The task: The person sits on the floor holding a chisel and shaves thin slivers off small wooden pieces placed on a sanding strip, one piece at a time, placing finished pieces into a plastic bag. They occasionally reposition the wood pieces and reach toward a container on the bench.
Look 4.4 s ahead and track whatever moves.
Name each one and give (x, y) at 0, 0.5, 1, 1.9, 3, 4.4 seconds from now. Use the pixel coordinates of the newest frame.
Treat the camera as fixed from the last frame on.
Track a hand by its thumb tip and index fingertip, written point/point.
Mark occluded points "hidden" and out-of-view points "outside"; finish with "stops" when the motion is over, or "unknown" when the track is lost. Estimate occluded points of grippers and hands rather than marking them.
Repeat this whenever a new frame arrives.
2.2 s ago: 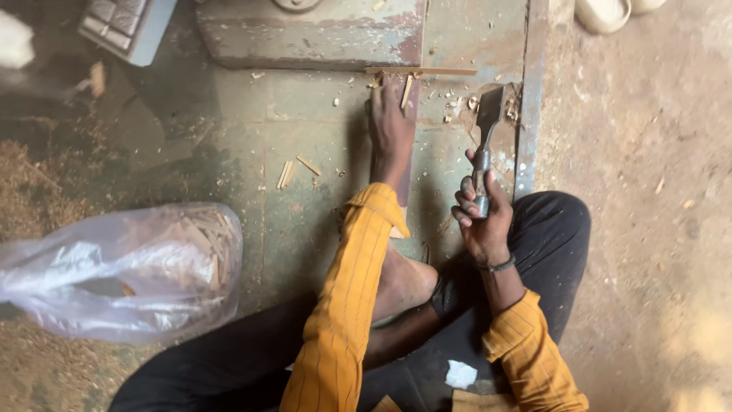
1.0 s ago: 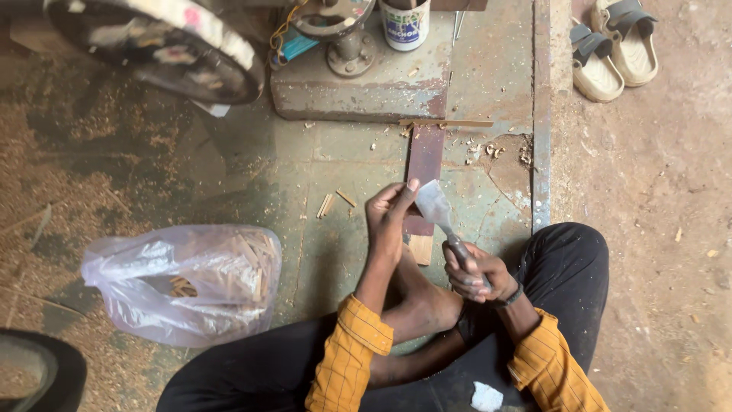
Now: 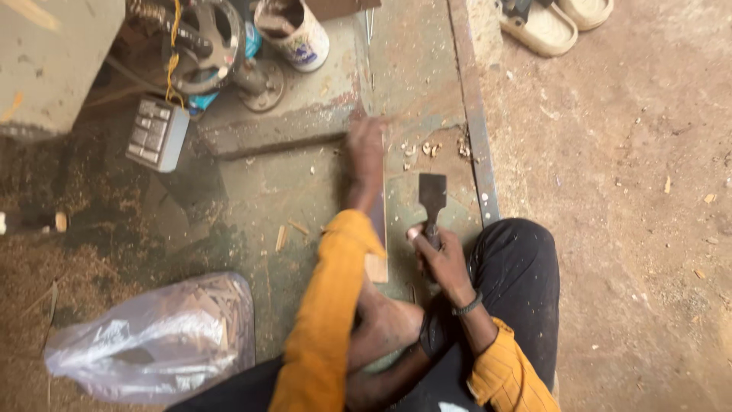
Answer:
wide-blade chisel: (431, 223) (428, 230) (431, 242) (431, 251) stops
long thin wooden stick: (384, 120) (275, 337) hidden hidden hidden hidden
dark sharpening stone: (274, 22) hidden hidden (278, 15) (258, 59) (257, 13)
left hand: (380, 129)/(384, 114) (273, 318)/(283, 309) (322, 268)/(319, 253) (285, 21)/(261, 16) (268, 87)/(232, 70) outside/(251, 14)
right hand: (412, 233)/(414, 240) (418, 231)/(420, 208) (433, 212)/(411, 215) (444, 220)/(414, 230) (437, 218)/(414, 228) (434, 219)/(411, 230)

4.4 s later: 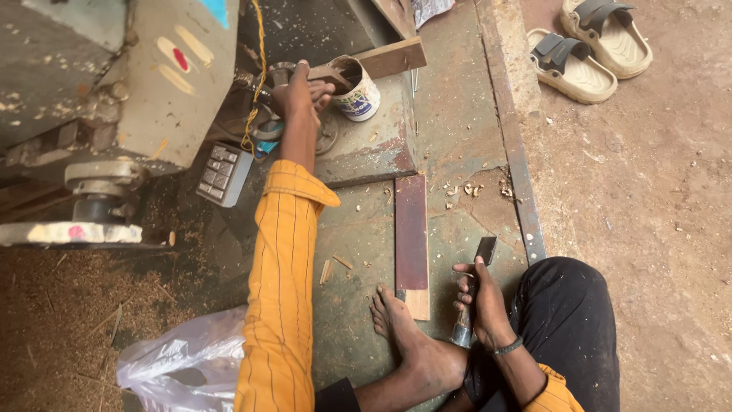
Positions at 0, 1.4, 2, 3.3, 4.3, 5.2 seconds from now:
wide-blade chisel: (474, 291) (477, 287) (458, 291) (469, 289) (475, 294) (489, 259)
maroon sanding strip on wood: (412, 246) (409, 243) (410, 245) (274, 251) stops
dark sharpening stone: (324, 78) (342, 80) (342, 80) (342, 80) (341, 81) (360, 242)
left hand: (304, 60)/(316, 78) (437, 277)/(416, 255) (435, 275)/(405, 253) (294, 255)/(268, 247) (331, 80)/(328, 74) (357, 283)/(361, 271)
right hand: (479, 259)/(455, 270) (477, 252)/(458, 268) (444, 279)/(443, 286) (487, 257)/(469, 285) (486, 265)/(472, 296) (465, 235)/(464, 242)

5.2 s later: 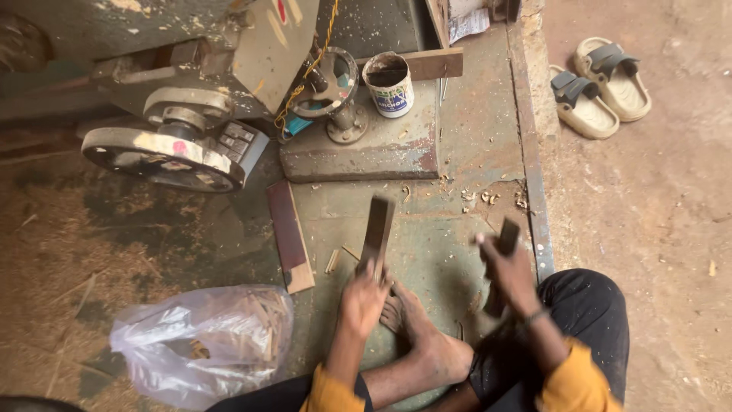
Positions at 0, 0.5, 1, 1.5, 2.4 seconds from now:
wide-blade chisel: (501, 265) (480, 69) (534, 41) (492, 96) (509, 214)
dark sharpening stone: (376, 235) (358, 280) (370, 276) (369, 273) (386, 110)
flat brown wooden board: (423, 65) (426, 65) (467, 57) (441, 69) (421, 77)
left hand: (368, 276)/(371, 265) (375, 315)/(372, 294) (385, 304)/(383, 286) (384, 300)/(383, 282) (378, 111)/(382, 114)
right hand: (481, 240)/(477, 247) (451, 55)/(469, 31) (512, 19)/(523, 16) (478, 40)/(479, 43) (512, 173)/(490, 186)

